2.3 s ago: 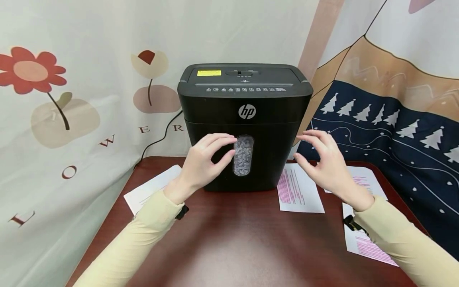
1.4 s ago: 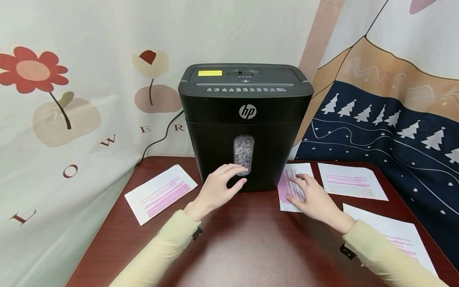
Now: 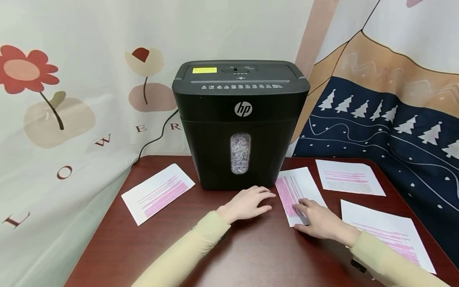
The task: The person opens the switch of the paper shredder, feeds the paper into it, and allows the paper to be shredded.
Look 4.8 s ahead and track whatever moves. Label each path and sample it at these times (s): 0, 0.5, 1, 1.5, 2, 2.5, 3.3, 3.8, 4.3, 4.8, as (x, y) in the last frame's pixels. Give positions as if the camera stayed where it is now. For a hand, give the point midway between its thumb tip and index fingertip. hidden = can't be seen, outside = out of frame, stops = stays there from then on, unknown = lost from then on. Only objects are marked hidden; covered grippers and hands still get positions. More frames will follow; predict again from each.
white paper sheet with pink text: (301, 195) (303, 200) (299, 203) (299, 203) (298, 201) (291, 198) (265, 187) (252, 189) (244, 174) (243, 156)
left hand: (267, 203) (270, 204) (274, 207) (272, 205) (265, 196) (258, 189) (228, 187) (214, 186) (204, 179) (194, 161)
right hand: (288, 218) (294, 225) (297, 224) (301, 217) (308, 200) (308, 203) (292, 192) (283, 183) (279, 172) (283, 150)

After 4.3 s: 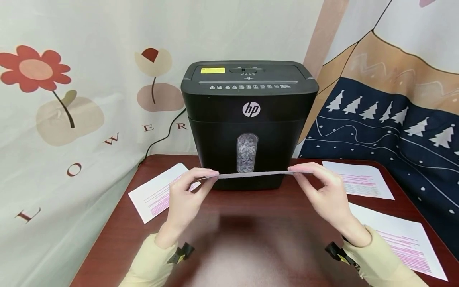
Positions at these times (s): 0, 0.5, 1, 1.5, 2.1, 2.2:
white paper sheet with pink text: (252, 175) (252, 156) (255, 128) (252, 96) (256, 69) (256, 67)
left hand: (211, 178) (202, 160) (195, 134) (193, 101) (200, 71) (199, 68)
right hand: (286, 173) (291, 151) (303, 117) (307, 82) (300, 58) (299, 54)

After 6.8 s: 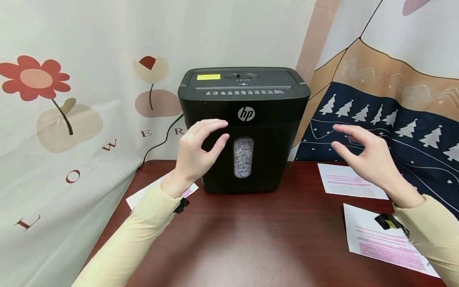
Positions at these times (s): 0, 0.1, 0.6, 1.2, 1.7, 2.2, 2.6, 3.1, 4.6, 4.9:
white paper sheet with pink text: (385, 242) (385, 242) (385, 242) (385, 242) (375, 234) (339, 229) (339, 229) (331, 227) (300, 217) (294, 212)
left hand: (220, 130) (222, 135) (234, 160) (247, 179) (257, 188) (264, 198) (276, 205) (285, 208) (268, 195) (260, 192)
right hand: (328, 136) (331, 143) (347, 178) (357, 216) (340, 225) (307, 224) (335, 217) (347, 222) (322, 208) (315, 208)

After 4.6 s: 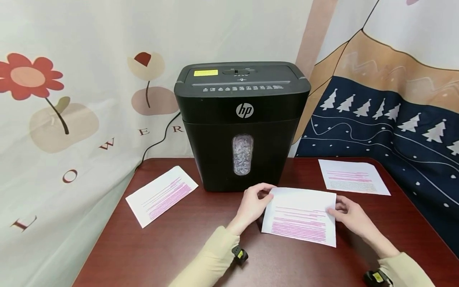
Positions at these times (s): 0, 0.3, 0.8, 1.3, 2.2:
white paper sheet with pink text: (301, 216) (295, 212) (282, 207) (269, 198) (259, 178)
left hand: (268, 193) (260, 190) (246, 199) (231, 195) (216, 178)
right hand: (323, 205) (316, 205) (308, 200) (297, 197) (294, 171)

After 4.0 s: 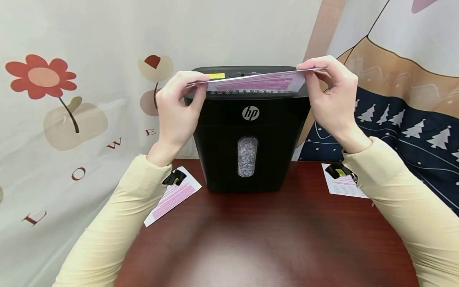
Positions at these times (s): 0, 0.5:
right hand: (297, 67) (293, 56)

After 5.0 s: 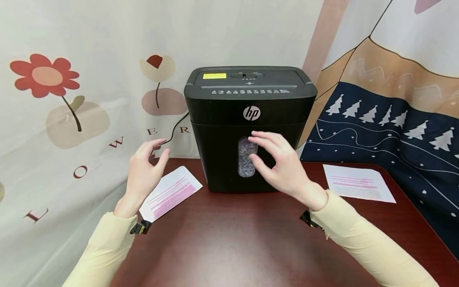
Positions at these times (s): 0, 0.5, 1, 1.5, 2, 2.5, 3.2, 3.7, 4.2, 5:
white paper sheet with pink text: (169, 193) (169, 193) (169, 193) (170, 195) (177, 206) (177, 208) (180, 213) (186, 209) (195, 189) (224, 179)
left hand: (159, 145) (159, 170) (164, 184) (169, 194) (176, 207) (150, 197) (145, 203) (144, 198) (161, 195) (182, 188)
right hand: (244, 147) (230, 172) (225, 184) (217, 194) (204, 200) (197, 199) (201, 195) (207, 197) (221, 191) (254, 181)

